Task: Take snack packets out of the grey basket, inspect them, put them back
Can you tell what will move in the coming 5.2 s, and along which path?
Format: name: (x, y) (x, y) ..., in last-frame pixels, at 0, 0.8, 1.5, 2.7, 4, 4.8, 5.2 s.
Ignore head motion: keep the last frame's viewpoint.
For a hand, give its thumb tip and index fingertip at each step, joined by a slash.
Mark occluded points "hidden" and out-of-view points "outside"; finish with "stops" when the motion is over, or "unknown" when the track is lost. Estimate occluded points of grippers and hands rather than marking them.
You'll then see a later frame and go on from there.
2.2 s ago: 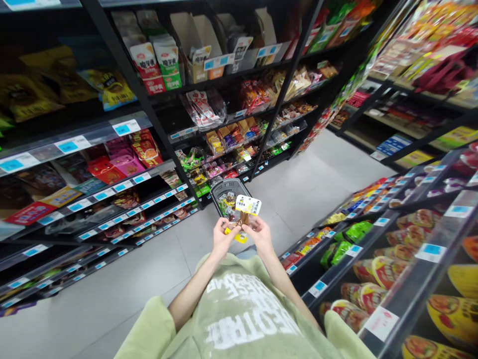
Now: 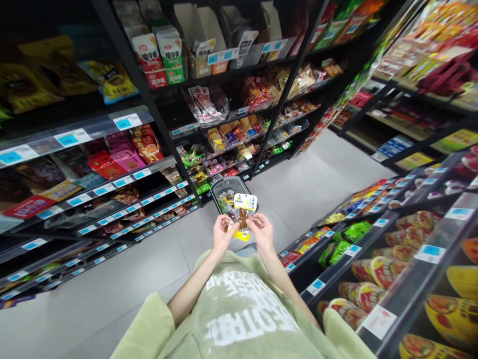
left hand: (238, 223)/(230, 221) (243, 228)/(239, 216) (236, 223)/(235, 221) (241, 226)/(236, 225) (246, 229)/(236, 223) stops
right hand: (246, 220)/(253, 217) (249, 217)/(247, 218) (243, 221)/(247, 214) (241, 223)/(244, 217) (242, 222)/(244, 217) stops

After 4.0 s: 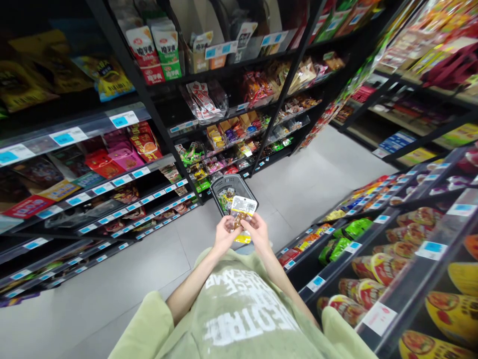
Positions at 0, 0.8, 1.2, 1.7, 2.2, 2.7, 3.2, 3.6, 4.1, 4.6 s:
left hand: (245, 227)/(236, 221) (246, 227)/(235, 223) (246, 230)/(237, 224) (247, 231)/(239, 224) (246, 231)/(239, 224) (246, 231)/(238, 224) (241, 225)/(235, 217) (232, 218)/(237, 217) (239, 221)/(236, 215) (239, 223)/(236, 216)

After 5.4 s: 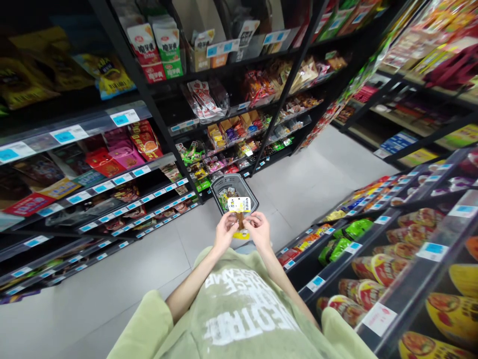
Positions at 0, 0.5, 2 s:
right hand: (244, 221)/(252, 216) (240, 223)/(245, 216) (239, 222)/(240, 219)

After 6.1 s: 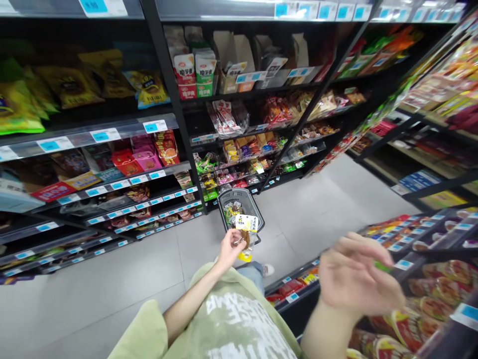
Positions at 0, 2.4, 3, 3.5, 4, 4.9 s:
clear snack packet with white and yellow ends: (246, 236) (250, 239) (240, 225) (235, 218) (241, 220) (274, 216)
left hand: (245, 242)/(240, 235) (189, 237)/(169, 220) (238, 227)/(238, 229) (230, 220)/(229, 223) (232, 221)/(228, 217) (282, 213)/(280, 210)
right hand: (363, 261)/(368, 259) (258, 227)/(260, 223) (244, 224)/(244, 219) (235, 225)/(235, 223) (240, 223)/(241, 223) (282, 215)/(281, 218)

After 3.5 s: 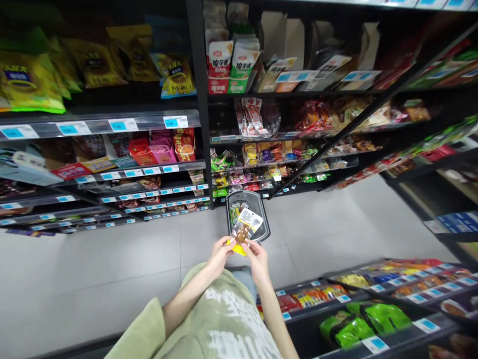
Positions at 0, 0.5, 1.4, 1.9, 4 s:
clear snack packet with white and yellow ends: (243, 230) (248, 233) (285, 235) (284, 233) (259, 197)
left hand: (239, 241)/(237, 242) (241, 239)/(236, 232) (297, 241)/(295, 236) (300, 234)/(292, 237) (246, 208)/(243, 209)
right hand: (243, 245)/(243, 241) (248, 243)/(249, 242) (297, 244)/(294, 246) (304, 239)/(298, 239) (279, 258)/(276, 260)

